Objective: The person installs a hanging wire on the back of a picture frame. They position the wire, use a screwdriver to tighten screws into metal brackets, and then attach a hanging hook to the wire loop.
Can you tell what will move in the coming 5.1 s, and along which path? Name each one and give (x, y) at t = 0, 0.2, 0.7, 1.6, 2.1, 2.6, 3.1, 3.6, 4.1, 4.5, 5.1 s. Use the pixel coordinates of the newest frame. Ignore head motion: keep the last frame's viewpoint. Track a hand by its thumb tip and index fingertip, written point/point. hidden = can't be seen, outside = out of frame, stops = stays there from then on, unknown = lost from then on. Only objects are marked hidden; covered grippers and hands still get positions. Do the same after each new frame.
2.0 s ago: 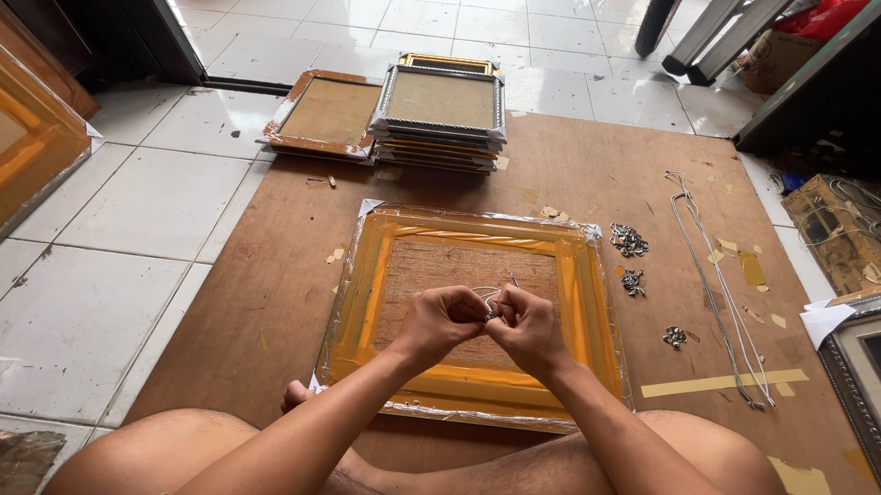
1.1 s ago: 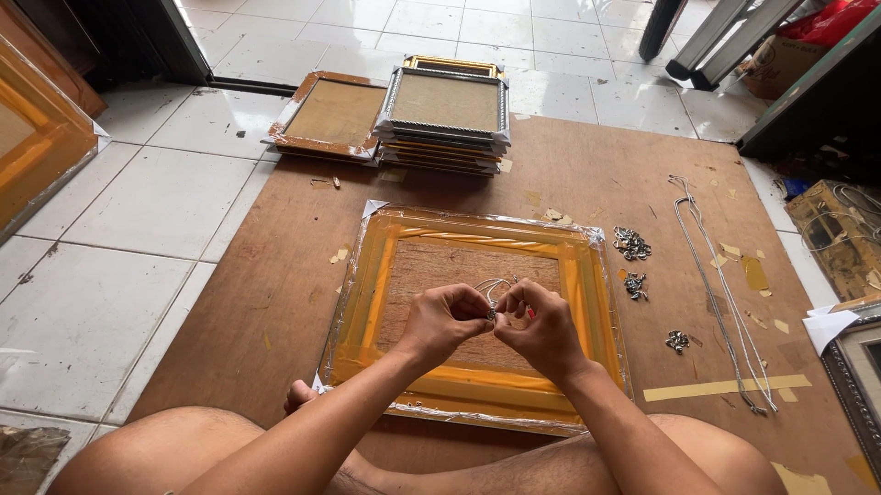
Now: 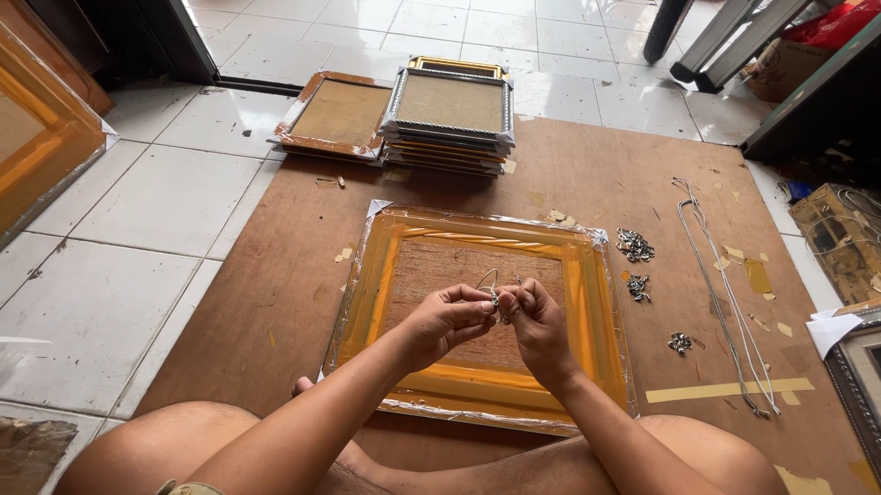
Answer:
left hand: (492, 308)/(491, 299) (491, 309)/(486, 300) (493, 314)/(488, 304) (494, 321)/(490, 307) (494, 319)/(488, 309) (488, 306)/(479, 299) (492, 312)/(481, 304) (487, 307)/(477, 300) (494, 315)/(484, 307) (494, 295)/(491, 301) (485, 290)/(481, 299)
right hand: (504, 295)/(526, 312) (497, 297)/(514, 294) (496, 303)/(509, 312) (502, 320)/(504, 314) (498, 320)/(512, 321) (493, 311)/(517, 317) (498, 312)/(514, 312) (497, 306)/(516, 320) (492, 323)/(510, 319) (495, 320)/(520, 322) (492, 311)/(518, 316)

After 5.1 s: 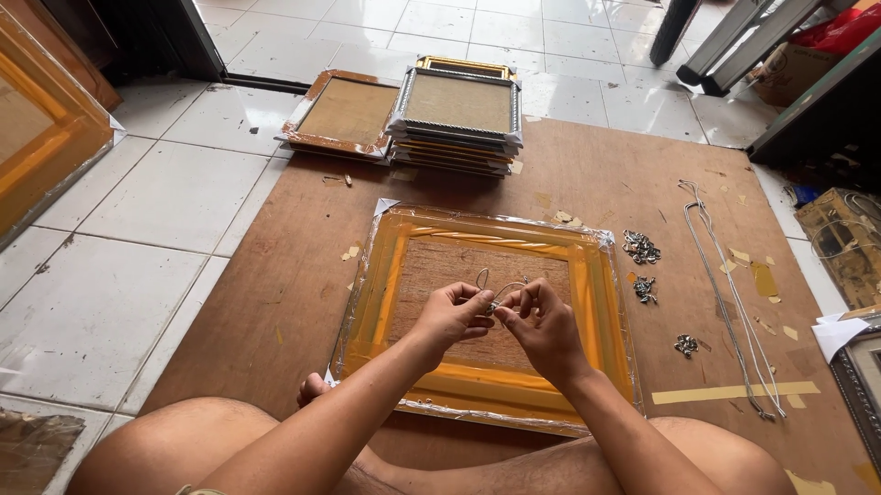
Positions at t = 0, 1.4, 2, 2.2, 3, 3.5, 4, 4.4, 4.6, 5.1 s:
white hanging wire with metal brackets: (493, 297) (497, 298) (500, 315) (500, 320) (498, 321) (495, 314) (495, 320) (498, 314) (495, 316) (486, 319)
left hand: (492, 290)/(487, 299) (495, 319)/(488, 307) (493, 320)/(497, 307) (504, 316)/(498, 308) (497, 319)/(486, 303) (482, 316)/(475, 297) (477, 319)/(473, 301) (483, 313)/(476, 299) (486, 305)/(476, 293) (485, 315)/(487, 297)
right hand: (499, 311)/(525, 317) (502, 310)/(509, 301) (501, 305)/(509, 311) (507, 309)/(511, 315) (500, 315)/(515, 311) (491, 310)/(512, 304) (510, 315)/(513, 310) (526, 293)/(530, 276) (490, 315)/(490, 302) (494, 307)/(488, 309)

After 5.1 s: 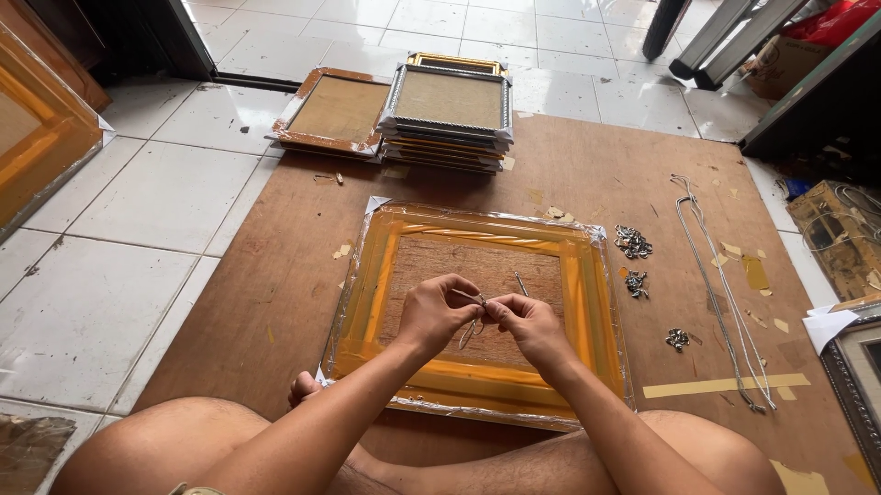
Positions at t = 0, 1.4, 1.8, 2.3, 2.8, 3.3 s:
white hanging wire with metal brackets: (478, 313) (496, 335) (494, 336) (502, 340) (495, 339) (492, 340)

